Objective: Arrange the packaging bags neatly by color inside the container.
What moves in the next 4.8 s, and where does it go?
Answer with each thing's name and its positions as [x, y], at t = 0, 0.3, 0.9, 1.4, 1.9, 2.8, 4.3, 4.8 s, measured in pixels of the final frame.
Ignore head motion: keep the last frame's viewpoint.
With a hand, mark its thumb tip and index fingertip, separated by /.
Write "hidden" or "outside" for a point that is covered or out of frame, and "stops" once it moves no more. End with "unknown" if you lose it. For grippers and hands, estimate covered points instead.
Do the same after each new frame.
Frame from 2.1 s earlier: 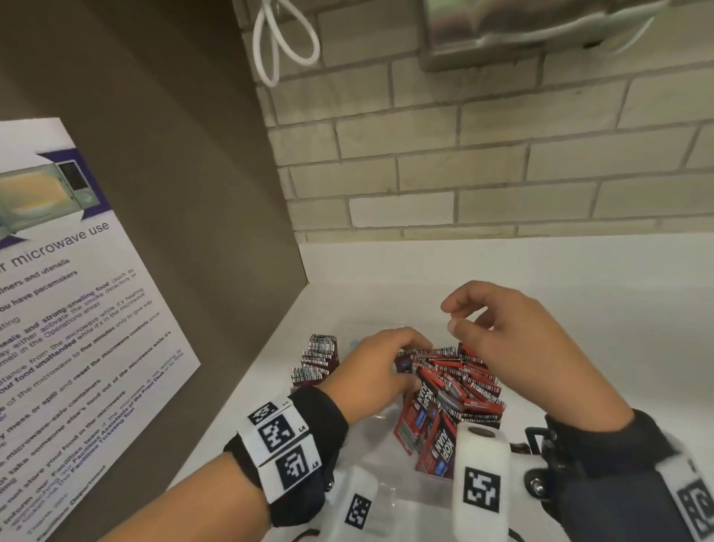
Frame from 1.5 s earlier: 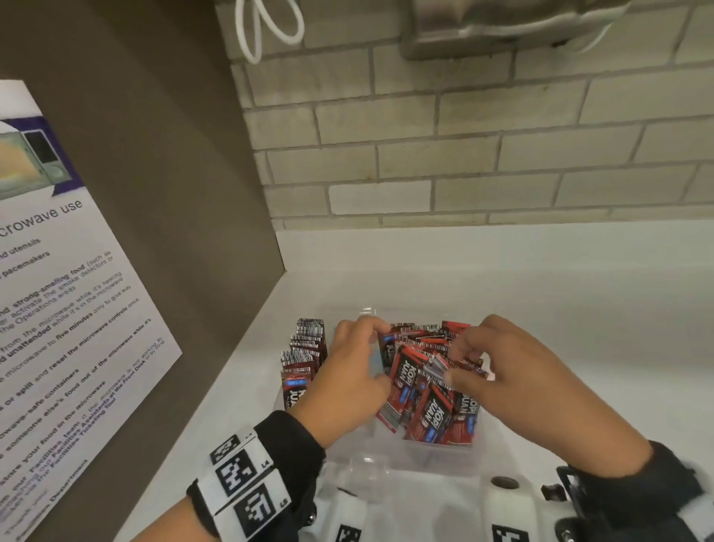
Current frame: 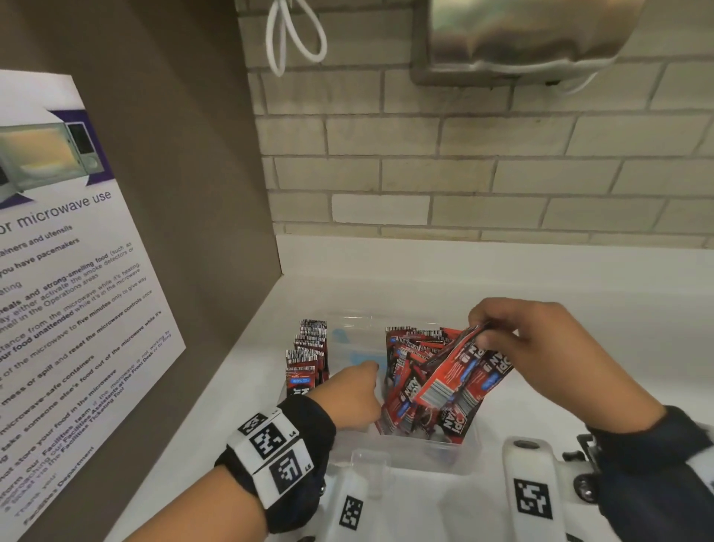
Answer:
bunch of red coffee sachets: [461, 371] [487, 350] [504, 352] [486, 352] [376, 397] [291, 389] [283, 314] [216, 363]
red Kopi Juan sachet: hidden hidden hidden hidden hidden [342, 283] [299, 381] [293, 397]
left hand: [371, 403]/[376, 373] [389, 421]/[385, 378] [390, 423]/[384, 373] [384, 411]/[383, 362] [404, 419]/[414, 382] [326, 371]/[333, 368] [310, 356]/[300, 299] [255, 382]/[237, 369]
right hand: [476, 334]/[475, 341] [503, 317]/[503, 321] [522, 317]/[524, 322] [503, 317]/[505, 319] [359, 343]/[349, 331] [378, 296]/[385, 296] [309, 376]/[312, 377] [302, 410]/[316, 395]

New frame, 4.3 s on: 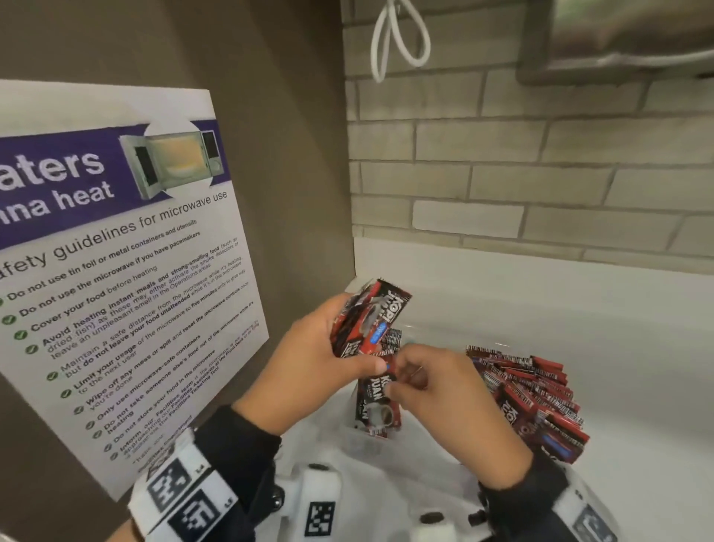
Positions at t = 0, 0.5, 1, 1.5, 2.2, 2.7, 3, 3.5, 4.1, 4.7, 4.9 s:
bunch of red coffee sachets: [366, 320] [297, 357] [311, 387] [306, 398] [304, 385] [293, 330] [320, 347] [306, 373] [306, 389] [295, 345] [340, 353]
red Kopi Juan sachet: [379, 391] [365, 404] [361, 417] [361, 417] [361, 417] [361, 417] [361, 417] hidden hidden hidden hidden
red Kopi Juan sachet: hidden hidden [326, 375] [360, 366] [350, 400] [350, 347] [360, 370] [361, 409] [361, 414] [361, 414] hidden
red Kopi Juan sachet: hidden hidden hidden hidden hidden hidden hidden hidden [306, 407] [335, 375] [345, 411]
left hand: [390, 366]/[385, 307] [332, 382]/[316, 366] [326, 371]/[342, 366] [330, 383]/[342, 376] [340, 424]/[339, 387] [338, 347]/[322, 330] [353, 368]/[342, 356] [337, 393]/[329, 371] [312, 360]/[341, 376] [330, 362]/[322, 353] [361, 388]/[360, 365]
right hand: [384, 386]/[390, 389] [371, 417]/[387, 405] [342, 361]/[357, 362] [371, 346]/[376, 340] [374, 345]/[353, 319] [371, 378]/[367, 372] [370, 395]/[375, 392] [374, 405]/[375, 403] [365, 369]/[371, 352] [365, 386]/[375, 369] [360, 387]/[352, 377]

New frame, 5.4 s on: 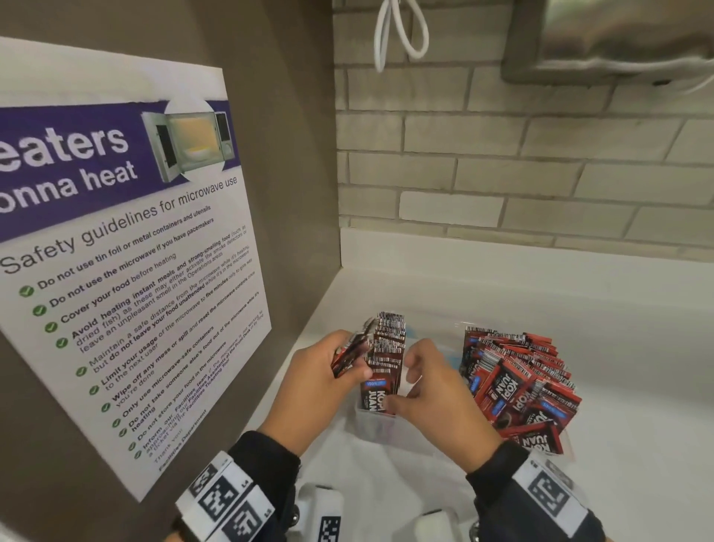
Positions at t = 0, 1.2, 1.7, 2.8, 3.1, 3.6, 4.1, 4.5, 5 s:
bunch of red coffee sachets: [353, 350] [345, 387] [344, 387] [314, 365] [344, 364] [304, 360] [327, 318] [353, 317] [380, 359]
red Kopi Juan sachet: hidden hidden hidden [321, 375] [353, 381] [371, 296] [379, 338] [378, 374] [378, 394]
left hand: [370, 368]/[369, 357] [364, 406]/[366, 396] [364, 404]/[368, 395] [307, 329]/[343, 342] [332, 323]/[388, 344] [306, 322]/[340, 334] [358, 340]/[362, 329] [372, 347]/[374, 325] [384, 374]/[383, 358]
right hand: [384, 397]/[402, 369] [365, 407]/[391, 363] [371, 393]/[393, 363] [408, 364]/[405, 331] [349, 349]/[361, 338] [384, 314]/[395, 307] [403, 321]/[378, 300] [398, 356]/[387, 358] [413, 385]/[411, 373]

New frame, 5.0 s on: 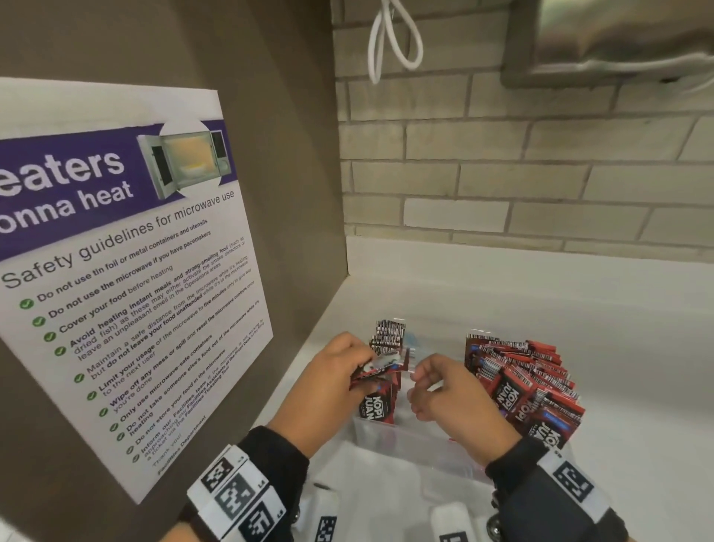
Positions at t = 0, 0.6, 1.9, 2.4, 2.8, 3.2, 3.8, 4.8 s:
bunch of red coffee sachets: [377, 367] [343, 321] [308, 367] [322, 380] [348, 385] [355, 384] [343, 385] [324, 405]
red Kopi Juan sachet: hidden [351, 385] [374, 406] [375, 409] [371, 407] [376, 408] [367, 410] [368, 404]
left hand: [381, 382]/[380, 366] [340, 328]/[378, 357] [335, 371]/[329, 384] [338, 387]/[350, 371] [360, 393]/[375, 383] [370, 401]/[387, 387] [360, 403]/[377, 386] [346, 413]/[362, 389]
right hand: [412, 393]/[410, 382] [359, 347]/[363, 337] [378, 398]/[381, 397] [382, 413]/[408, 365] [368, 409]/[392, 372] [381, 397]/[408, 368] [361, 410]/[379, 370] [360, 437]/[380, 361]

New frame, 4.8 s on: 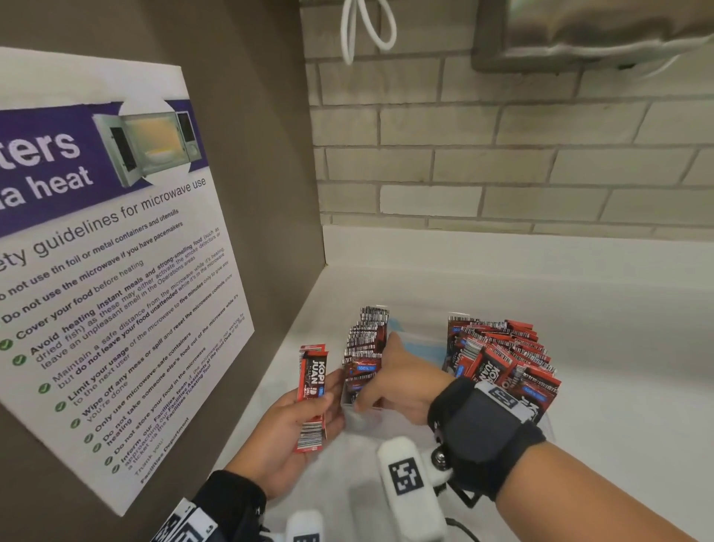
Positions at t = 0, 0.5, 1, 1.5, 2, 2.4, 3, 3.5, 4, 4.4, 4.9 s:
bunch of red coffee sachets: [312, 396] [312, 395] [283, 379] [309, 366] hidden hidden hidden hidden hidden hidden hidden
red Kopi Juan sachet: [314, 398] [312, 397] [286, 382] [311, 371] [420, 285] [378, 310] [434, 272] [412, 317] [405, 335] [405, 337] [402, 342]
red Kopi Juan sachet: hidden hidden hidden hidden [348, 375] [346, 326] [398, 223] [423, 279] [421, 299] [423, 291] [396, 221]
left hand: [335, 403]/[349, 377] [334, 398]/[347, 378] [309, 380]/[323, 358] [312, 317]/[344, 344] [320, 332]/[400, 361] [393, 356]/[399, 341] [404, 260]/[401, 262] [400, 296]/[397, 289] [397, 315]/[392, 305] [407, 315]/[402, 301] [385, 244]/[393, 257]
right hand: [351, 425]/[365, 348] [358, 405]/[358, 335] [349, 411]/[352, 347] [336, 341]/[349, 312] [423, 285]/[436, 284] [416, 314]/[381, 321] [436, 297]/[451, 297] [521, 259]/[524, 263] [496, 271]/[497, 271] [490, 275]/[492, 274] [415, 341]/[416, 322]

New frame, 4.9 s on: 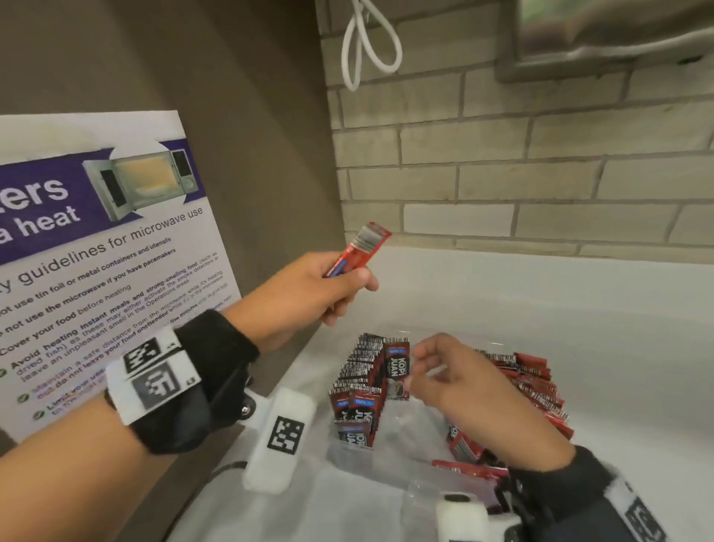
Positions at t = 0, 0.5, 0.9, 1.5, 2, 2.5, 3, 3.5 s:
red Kopi Juan sachet: [357, 253] [317, 404] [290, 391] [320, 365] [346, 318] [411, 355] [406, 376] [430, 431]
left hand: [368, 272]/[377, 286] [336, 406]/[358, 407] [308, 385]/[326, 366] [312, 388]/[320, 370] [325, 327]/[320, 315] [409, 320]/[412, 321] [392, 337]/[398, 336] [399, 294]/[404, 299]
right hand: [401, 376]/[406, 355] [340, 442]/[353, 428] [325, 448]/[356, 420] [361, 334]/[358, 326] [388, 344]/[399, 336] [511, 281]/[516, 282] [504, 288]/[506, 290] [479, 298]/[481, 294]

